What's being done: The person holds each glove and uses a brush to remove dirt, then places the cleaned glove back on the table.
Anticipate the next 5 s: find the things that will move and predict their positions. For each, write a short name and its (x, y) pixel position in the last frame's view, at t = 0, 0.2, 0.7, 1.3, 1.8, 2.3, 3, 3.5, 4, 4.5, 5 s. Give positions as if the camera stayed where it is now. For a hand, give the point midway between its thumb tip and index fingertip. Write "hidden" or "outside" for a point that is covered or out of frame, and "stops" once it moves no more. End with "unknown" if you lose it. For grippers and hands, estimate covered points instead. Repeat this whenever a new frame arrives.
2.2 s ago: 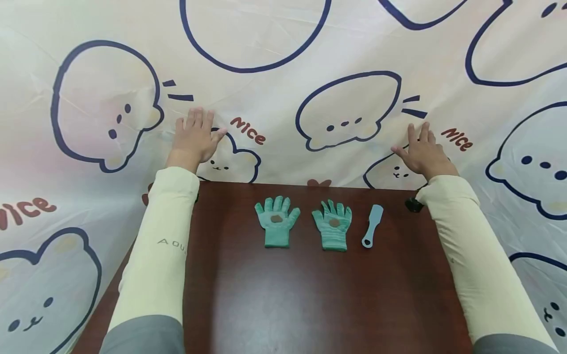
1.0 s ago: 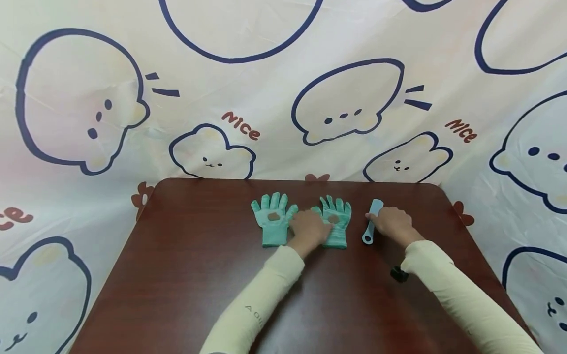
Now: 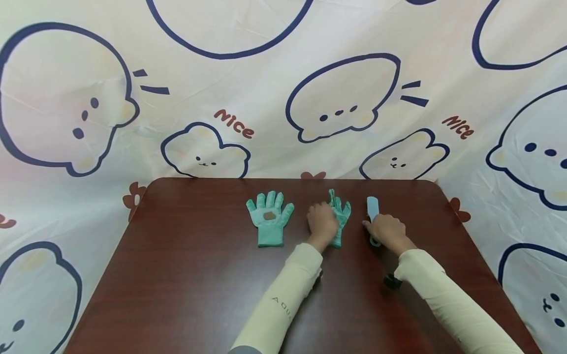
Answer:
green knit glove: (338, 218) (338, 217) (327, 210) (331, 210) (345, 207) (344, 211) (343, 208) (344, 208) (350, 203) (350, 210) (350, 201)
light blue brush: (373, 218) (373, 218) (365, 199) (344, 201) (371, 203) (352, 208) (386, 199) (352, 209) (374, 204) (357, 210) (373, 205)
left hand: (324, 216) (327, 215) (315, 193) (317, 185) (325, 189) (331, 189) (329, 190) (329, 187) (334, 190) (339, 191) (335, 190)
right hand: (365, 229) (366, 227) (357, 207) (343, 209) (370, 210) (351, 215) (381, 206) (351, 218) (375, 211) (359, 217) (373, 213)

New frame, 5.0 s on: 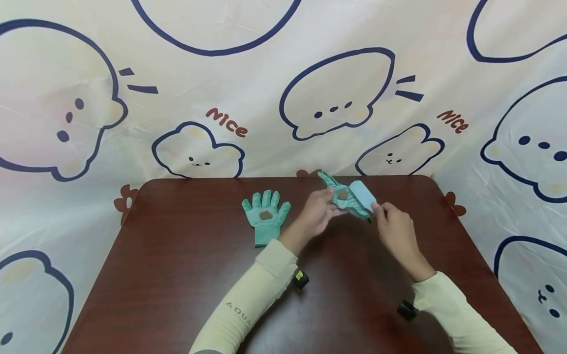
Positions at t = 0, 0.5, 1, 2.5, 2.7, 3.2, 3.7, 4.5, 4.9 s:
light blue brush: (369, 203) (355, 209) (386, 199) (382, 198) (358, 203) (363, 198) (376, 189) (365, 195) (372, 191)
right hand: (370, 211) (357, 216) (384, 205) (379, 207) (356, 211) (359, 205) (371, 198) (362, 203) (369, 201)

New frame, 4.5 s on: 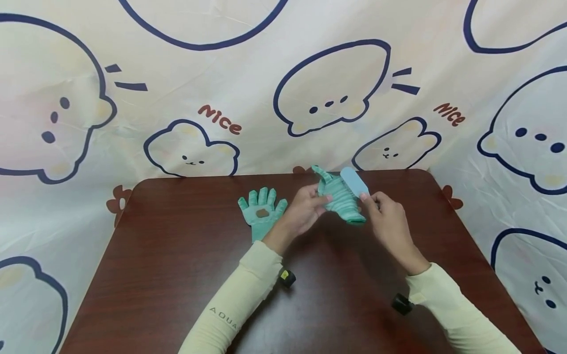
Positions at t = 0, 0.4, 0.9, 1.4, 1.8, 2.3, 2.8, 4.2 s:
green knit glove: (340, 198) (336, 195) (336, 207) (342, 201) (329, 201) (333, 201) (325, 196) (321, 192)
light blue brush: (362, 192) (370, 188) (353, 199) (367, 191) (353, 201) (352, 196) (388, 180) (391, 180)
left hand: (328, 193) (325, 189) (324, 194) (329, 196) (319, 192) (322, 194) (316, 191) (311, 184)
right hand: (359, 200) (367, 197) (352, 207) (366, 198) (352, 208) (349, 203) (381, 188) (380, 184)

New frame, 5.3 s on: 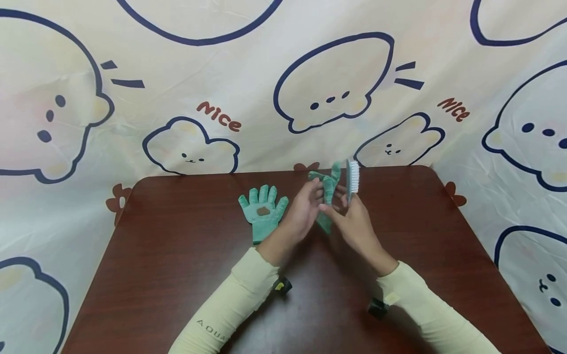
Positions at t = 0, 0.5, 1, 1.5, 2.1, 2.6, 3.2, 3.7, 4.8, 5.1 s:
light blue brush: (350, 191) (359, 189) (360, 191) (365, 186) (383, 181) (344, 197) (342, 200) (355, 196) (380, 189) (364, 193)
left hand: (318, 179) (322, 183) (311, 188) (317, 197) (310, 187) (311, 178) (317, 179) (320, 182) (312, 183) (320, 185)
right hand: (323, 202) (333, 201) (339, 199) (338, 199) (354, 194) (335, 206) (337, 210) (349, 208) (372, 200) (359, 206)

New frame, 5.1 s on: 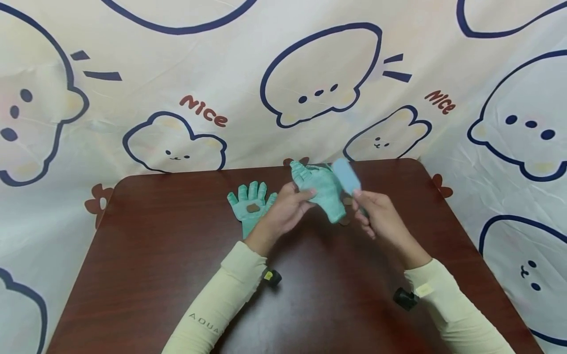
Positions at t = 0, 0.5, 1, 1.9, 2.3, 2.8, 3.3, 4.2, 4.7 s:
green knit glove: (322, 189) (318, 194) (309, 195) (315, 191) (308, 188) (308, 189) (312, 185) (309, 189) (307, 184)
light blue brush: (353, 188) (338, 194) (371, 179) (342, 190) (362, 181) (327, 196) (346, 184) (333, 189) (375, 170)
left hand: (310, 181) (306, 188) (297, 187) (300, 178) (293, 175) (296, 174) (295, 175) (295, 172) (288, 168)
right hand: (349, 201) (336, 205) (362, 190) (340, 201) (356, 192) (324, 207) (345, 192) (331, 199) (368, 179)

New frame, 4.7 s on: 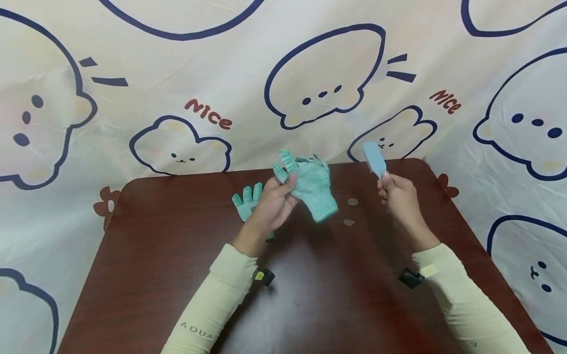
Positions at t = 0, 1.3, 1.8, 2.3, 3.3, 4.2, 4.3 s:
light blue brush: (380, 171) (363, 175) (329, 194) (343, 183) (336, 190) (338, 190) (333, 193)
right hand: (373, 181) (360, 184) (329, 203) (343, 191) (335, 198) stops

